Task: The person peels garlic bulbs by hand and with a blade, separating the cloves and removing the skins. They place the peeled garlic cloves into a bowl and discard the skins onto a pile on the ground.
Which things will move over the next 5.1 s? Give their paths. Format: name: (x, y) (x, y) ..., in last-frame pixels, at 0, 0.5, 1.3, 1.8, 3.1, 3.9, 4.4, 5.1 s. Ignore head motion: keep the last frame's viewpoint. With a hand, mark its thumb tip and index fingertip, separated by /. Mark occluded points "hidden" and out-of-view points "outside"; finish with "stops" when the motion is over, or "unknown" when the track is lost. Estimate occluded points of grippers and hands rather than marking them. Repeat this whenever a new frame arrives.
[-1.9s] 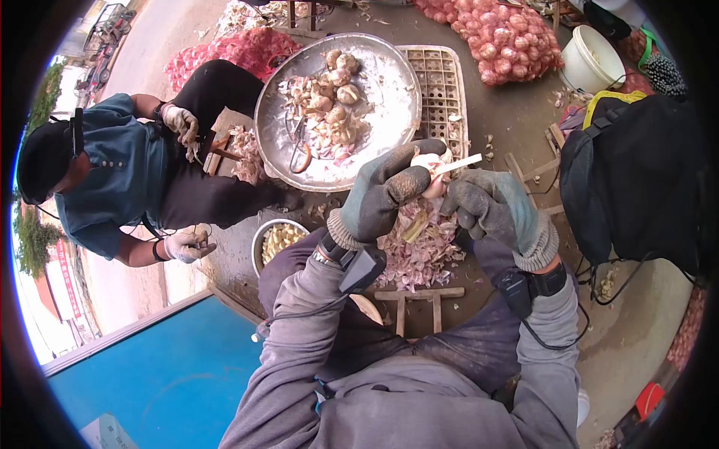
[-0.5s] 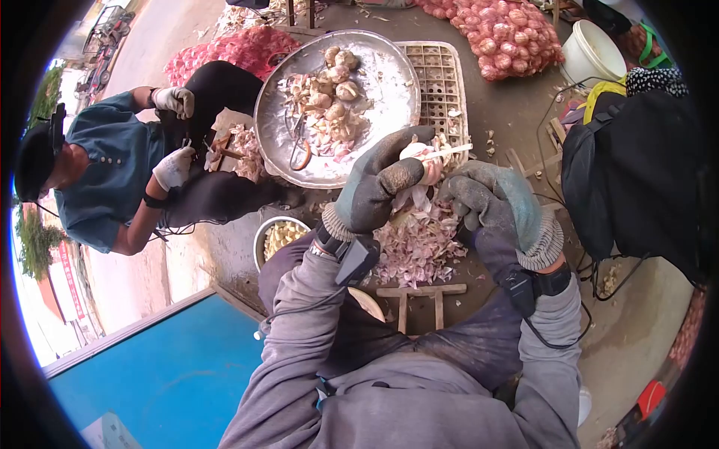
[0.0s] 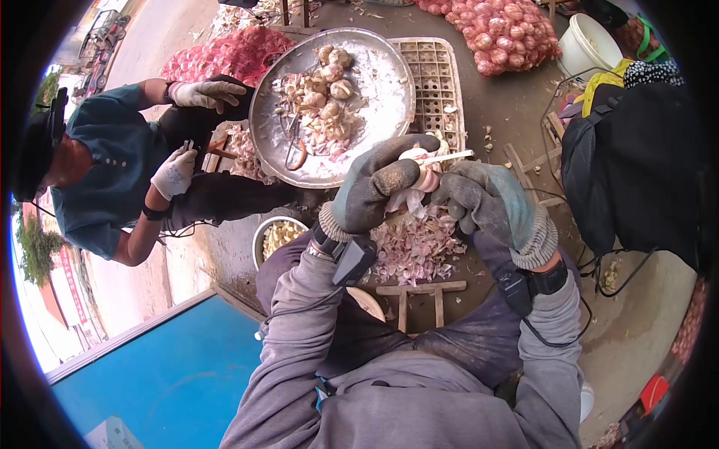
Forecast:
garlic bulb with long stem: (420, 169) (422, 181) (420, 176) (407, 155) (426, 180) (403, 149) (424, 168) (430, 180)
left hand: (411, 163)/(431, 142) (425, 179)/(435, 158) (421, 175)/(429, 158) (410, 158)/(417, 132) (422, 175)/(433, 158) (401, 151)/(409, 124) (416, 163)/(436, 139) (427, 183)/(449, 159)
right hand: (447, 182)/(442, 199) (441, 187)/(435, 203) (421, 207)/(432, 207) (448, 202)/(443, 193) (438, 198)/(430, 206) (453, 186)/(442, 186) (455, 178)/(446, 193) (442, 191)/(448, 209)

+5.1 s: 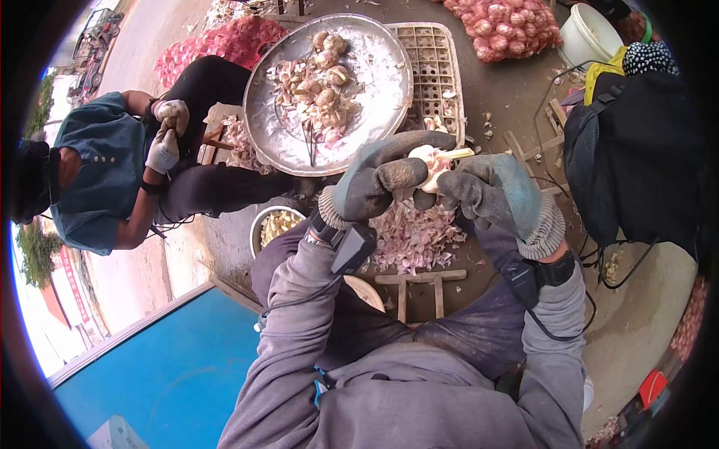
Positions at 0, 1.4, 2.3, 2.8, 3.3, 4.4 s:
garlic bulb with long stem: (429, 167) (420, 133) (385, 316) (413, 386) (462, 350) (405, 360)
left hand: (426, 171)/(449, 145) (395, 125)/(415, 108) (378, 332)/(398, 294) (467, 381)/(503, 330) (440, 380)/(477, 305) (388, 375)/(425, 327)
right hand: (442, 179)/(448, 198) (420, 213)/(422, 194) (404, 357)/(396, 340) (456, 373)/(446, 363) (505, 351)/(494, 339) (433, 368)/(430, 356)

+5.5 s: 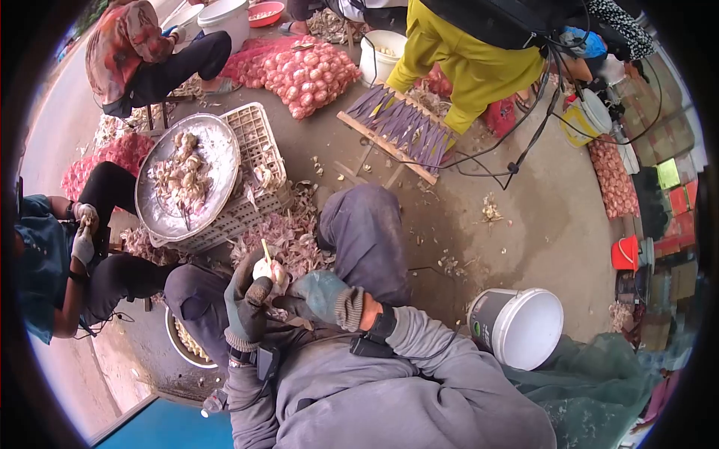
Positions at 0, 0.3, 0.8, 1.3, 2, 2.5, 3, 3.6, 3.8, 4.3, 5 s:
garlic bulb with long stem: (268, 273) (258, 257) (267, 265) (254, 267) (264, 269) (231, 258) (183, 237) (151, 158) (173, 167) (160, 180) (171, 171)
left hand: (263, 283)/(263, 256) (249, 270)/(252, 240) (261, 274)/(263, 247) (243, 274)/(252, 248) (255, 275)/(260, 246) (216, 265)/(226, 240) (160, 243)/(174, 216) (149, 195)/(138, 180) (178, 194)/(159, 179) (172, 208)/(145, 196) (185, 198)/(166, 175)
right hand: (284, 305)/(292, 299) (294, 311)/(293, 299) (296, 308)/(293, 296) (306, 308)/(303, 298) (306, 306)/(303, 300) (306, 299)/(303, 301) (238, 241)/(240, 248) (162, 155)/(165, 160) (182, 159)/(185, 169) (169, 172)/(172, 181) (175, 169)/(180, 177)

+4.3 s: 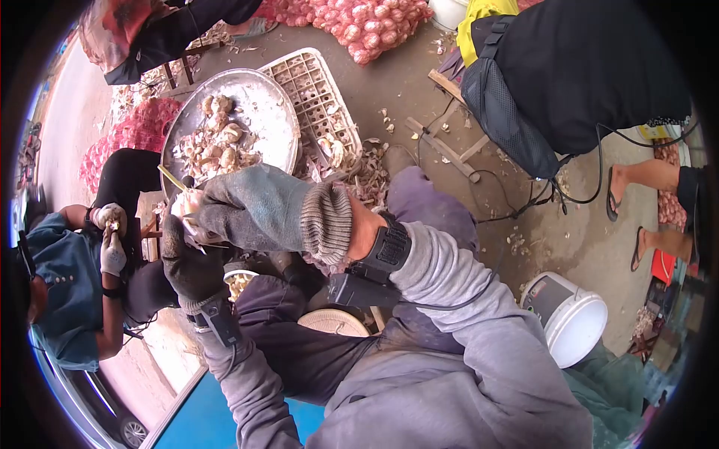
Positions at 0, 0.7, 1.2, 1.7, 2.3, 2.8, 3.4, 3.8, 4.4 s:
garlic bulb with long stem: (189, 207) (203, 196) (199, 203) (194, 205) (210, 210) (218, 213) (222, 219) (234, 218) (246, 207)
left hand: (215, 229)/(172, 214) (232, 218)/(196, 191) (213, 227)/(195, 202) (178, 222)/(190, 181) (189, 223)/(211, 179) (199, 227)/(223, 182) (200, 229)/(229, 189) (215, 228)/(243, 188) (242, 213)/(251, 183)
right hand: (203, 221)/(211, 223) (212, 216)/(222, 215) (206, 220)/(220, 217) (225, 199)/(235, 209) (233, 199)/(248, 213) (235, 203)/(255, 217) (237, 209)/(257, 225) (237, 213)/(261, 232) (253, 241)/(266, 228)

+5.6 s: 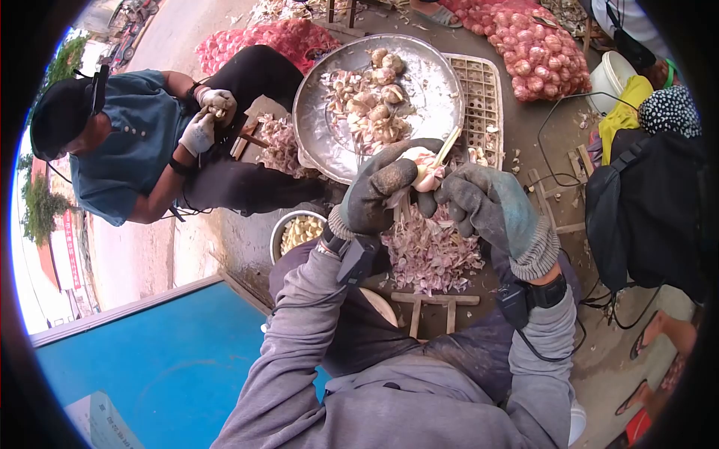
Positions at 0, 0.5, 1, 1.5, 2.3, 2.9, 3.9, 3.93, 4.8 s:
garlic bulb with long stem: (422, 169) (425, 172) (425, 173) (428, 178) (426, 162) (410, 161) (278, 125) (277, 126) (407, 161)
left hand: (410, 167)/(437, 149) (409, 167)/(440, 152) (400, 167)/(431, 152) (412, 168)/(436, 158) (414, 154)/(432, 143) (379, 142)/(423, 134) (257, 130)/(281, 96) (261, 132)/(279, 95) (425, 186)/(416, 130)
right hand: (449, 180)/(444, 199) (452, 181)/(445, 202) (452, 186)/(447, 204) (445, 194)/(435, 200) (406, 235)/(421, 231) (450, 189)/(441, 196) (393, 184)/(378, 174) (390, 176)/(380, 167) (427, 143)/(423, 146)

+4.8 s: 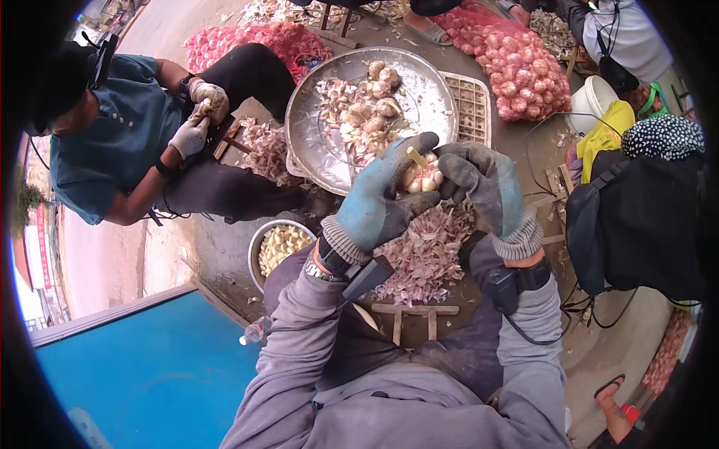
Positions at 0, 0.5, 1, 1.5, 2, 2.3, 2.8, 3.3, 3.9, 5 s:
garlic bulb with long stem: (422, 175) (421, 178) (421, 177) (428, 176) (429, 176) (429, 181) (421, 166) (429, 175) (437, 176) (444, 187)
handful of garlic cloves: hidden hidden (448, 178) (452, 186) (456, 194) (458, 193) (460, 191) (463, 193) (466, 197) (475, 203)
left hand: (438, 200)/(432, 146) (436, 201)/(425, 153) (435, 199)/(433, 149) (441, 195)/(431, 144) (445, 193)/(429, 151) (444, 195)/(432, 153) (441, 184)/(425, 138) (437, 192)/(430, 149) (451, 193)/(441, 157) (453, 210)/(443, 164)
right hand: (445, 160)/(435, 162) (444, 167)/(427, 172) (464, 160)/(436, 169) (450, 174)/(442, 178) (457, 170)/(444, 179) (449, 173)/(442, 181) (478, 160)/(451, 169) (453, 172)/(443, 173) (472, 167)/(450, 173) (475, 178)/(458, 175)

